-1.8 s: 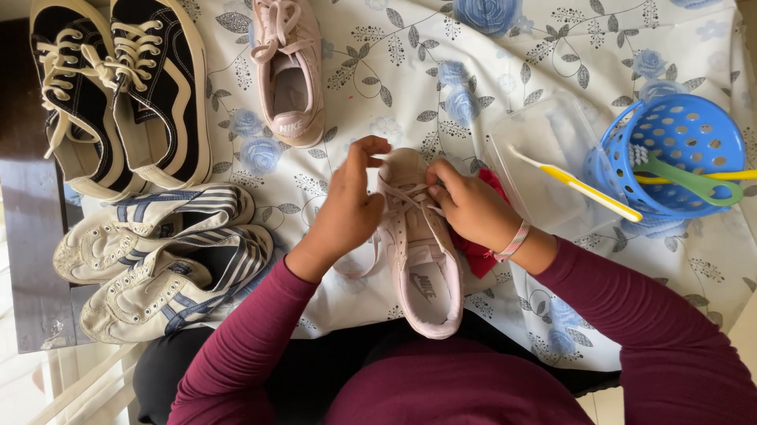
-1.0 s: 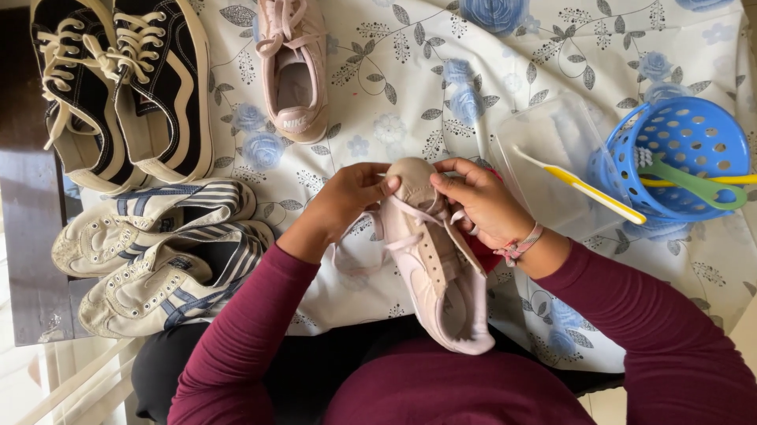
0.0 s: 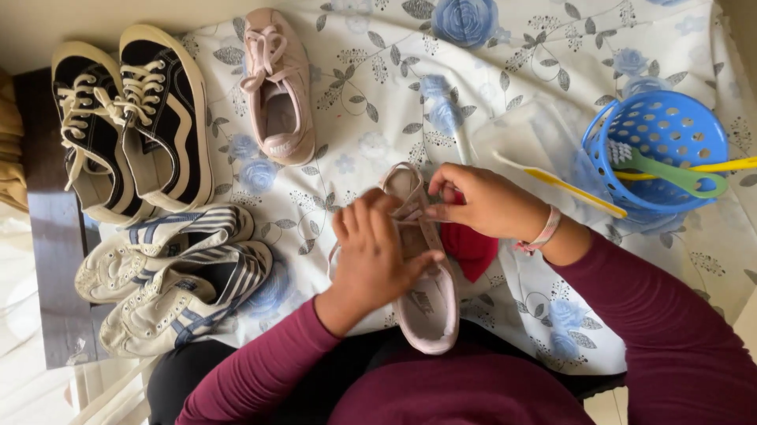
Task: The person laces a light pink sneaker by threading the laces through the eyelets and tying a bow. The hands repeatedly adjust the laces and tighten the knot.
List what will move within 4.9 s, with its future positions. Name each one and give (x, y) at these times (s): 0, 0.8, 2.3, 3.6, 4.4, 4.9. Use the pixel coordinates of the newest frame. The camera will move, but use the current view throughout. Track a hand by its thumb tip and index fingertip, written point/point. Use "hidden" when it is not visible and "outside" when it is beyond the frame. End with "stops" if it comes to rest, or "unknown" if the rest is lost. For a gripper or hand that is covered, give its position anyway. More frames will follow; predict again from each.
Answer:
light pink sneaker: (419, 257) (397, 239) (396, 236) (396, 234) (395, 236) (398, 240)
light pink shoelace: (408, 208) (398, 193) (401, 191) (408, 197) stops
left hand: (442, 257)/(400, 204) (393, 224)/(398, 224) (402, 226)/(413, 220) (402, 228)/(409, 221) (389, 206)/(400, 185) (379, 207)/(387, 202)
right hand: (428, 214)/(436, 195) (432, 169)/(429, 184) (416, 203)/(420, 200) (437, 210)/(451, 219) (427, 193)/(416, 174) (429, 207)/(427, 207)

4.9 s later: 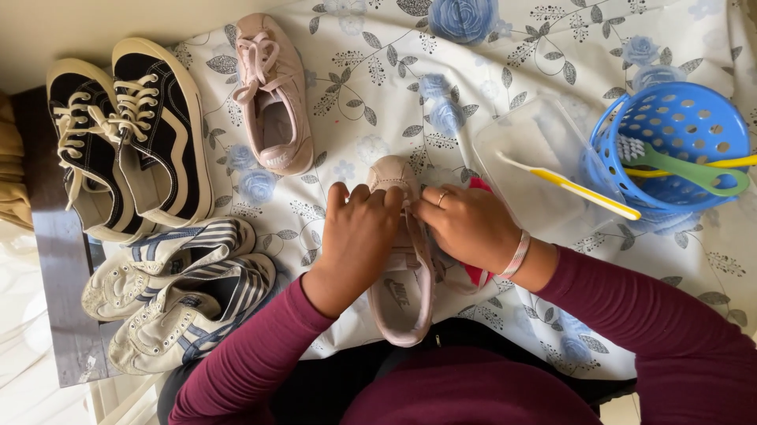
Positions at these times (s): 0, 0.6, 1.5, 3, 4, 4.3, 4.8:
left hand: (380, 217)/(387, 212) (405, 217)/(402, 223) (404, 224)/(393, 222) (396, 234)/(387, 215) (404, 211)/(397, 220) (406, 200)/(401, 200) (409, 232)/(407, 225)

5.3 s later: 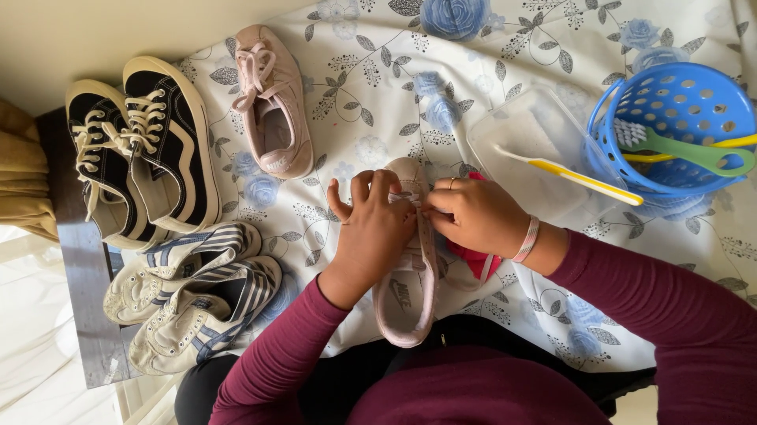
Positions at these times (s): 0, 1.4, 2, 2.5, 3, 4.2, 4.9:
light pink sneaker: (407, 251) (405, 252) (409, 251) (405, 253) (403, 254) outside (396, 294)
light pink shoelace: (413, 201) (414, 208) (423, 213) (416, 206) (422, 211) (510, 229) (457, 325)
left hand: (410, 218)/(403, 219) (399, 227)/(412, 196) (399, 235)/(417, 208) (386, 233)/(403, 205) (400, 229)/(415, 205) (441, 207)/(429, 224) (444, 199)/(439, 197)
right hand: (432, 209)/(439, 216) (427, 218)/(432, 215) (433, 207)/(432, 215) (429, 211)/(431, 218) (436, 208)/(440, 224) (602, 365)/(536, 339) (507, 310)/(473, 322)

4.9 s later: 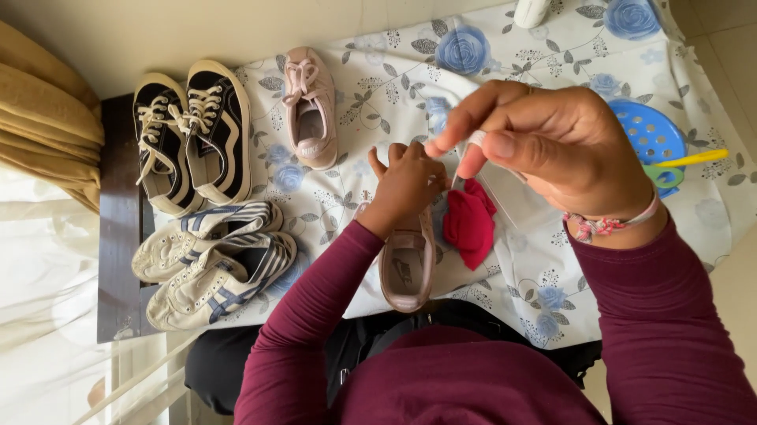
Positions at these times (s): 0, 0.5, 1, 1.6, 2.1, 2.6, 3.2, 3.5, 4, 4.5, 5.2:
light pink sneaker: (407, 234) (403, 226) (403, 219) (407, 220) stops
light pink shoelace: (461, 163) (411, 186) (406, 193) (407, 194) (409, 196) (406, 197) (405, 197) (407, 193) stops
left hand: (446, 183)/(442, 183) (403, 183)/(404, 163) (392, 205)/(393, 205) (400, 215)/(397, 218) (399, 216)/(397, 221) (397, 219)/(397, 222) (395, 218)/(398, 226) (394, 202)/(396, 218) (394, 203)/(394, 220) (408, 213)/(404, 221) (408, 214)/(403, 216)
right hand: (488, 140)/(469, 169) (427, 183)/(414, 183) (423, 211)/(413, 199) (427, 210)/(423, 200) (416, 213)/(422, 207) (425, 212)/(417, 209) (426, 205)/(420, 198) (423, 217)/(412, 180) (427, 203)/(416, 194) (419, 210)/(421, 188) (422, 203)/(418, 181)

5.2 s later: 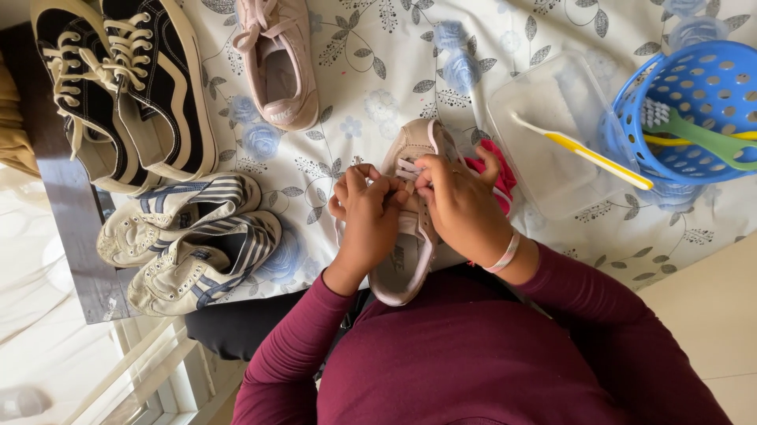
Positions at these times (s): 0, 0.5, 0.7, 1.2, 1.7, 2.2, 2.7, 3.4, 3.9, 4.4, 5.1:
left hand: (405, 195)/(399, 196) (403, 191)/(401, 190) (400, 190)/(402, 188) (400, 189)/(405, 188) (407, 189)/(405, 189) (400, 196)/(403, 195) (396, 197)/(397, 200) (402, 183)/(395, 197) (403, 185)/(394, 194) (404, 176)/(399, 180) (404, 179)/(391, 191)
right hand: (423, 189)/(418, 165) (427, 183)/(439, 171) (422, 183)/(437, 174) (434, 176)/(433, 177) (432, 183)/(442, 186) (431, 186)/(432, 172) (426, 194)/(423, 159) (419, 190)/(426, 175) (419, 187)/(435, 181) (417, 189)/(424, 165) (420, 192)/(413, 154)

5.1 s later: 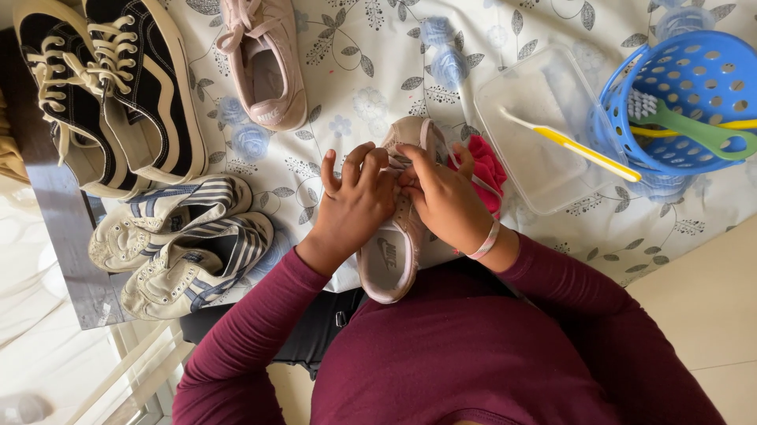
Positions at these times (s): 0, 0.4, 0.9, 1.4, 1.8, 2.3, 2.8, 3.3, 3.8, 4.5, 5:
left hand: (392, 178)/(379, 190) (396, 175)/(382, 191) (390, 178)/(380, 188) (390, 180)/(380, 194) (386, 181)/(379, 192) (383, 188)/(380, 194) (383, 183)/(380, 193) (378, 186)/(376, 193) (379, 185)/(374, 196) (386, 204)/(390, 206) (379, 182)/(378, 204)
right hand: (409, 190)/(400, 152) (406, 192)/(397, 157) (407, 190)/(381, 154) (403, 187)/(396, 164) (399, 188)/(407, 176) (405, 186)/(405, 159) (408, 193)/(401, 168) (407, 191)/(400, 174) (396, 193)/(396, 189) (400, 189)/(397, 183) (403, 188)/(400, 176)

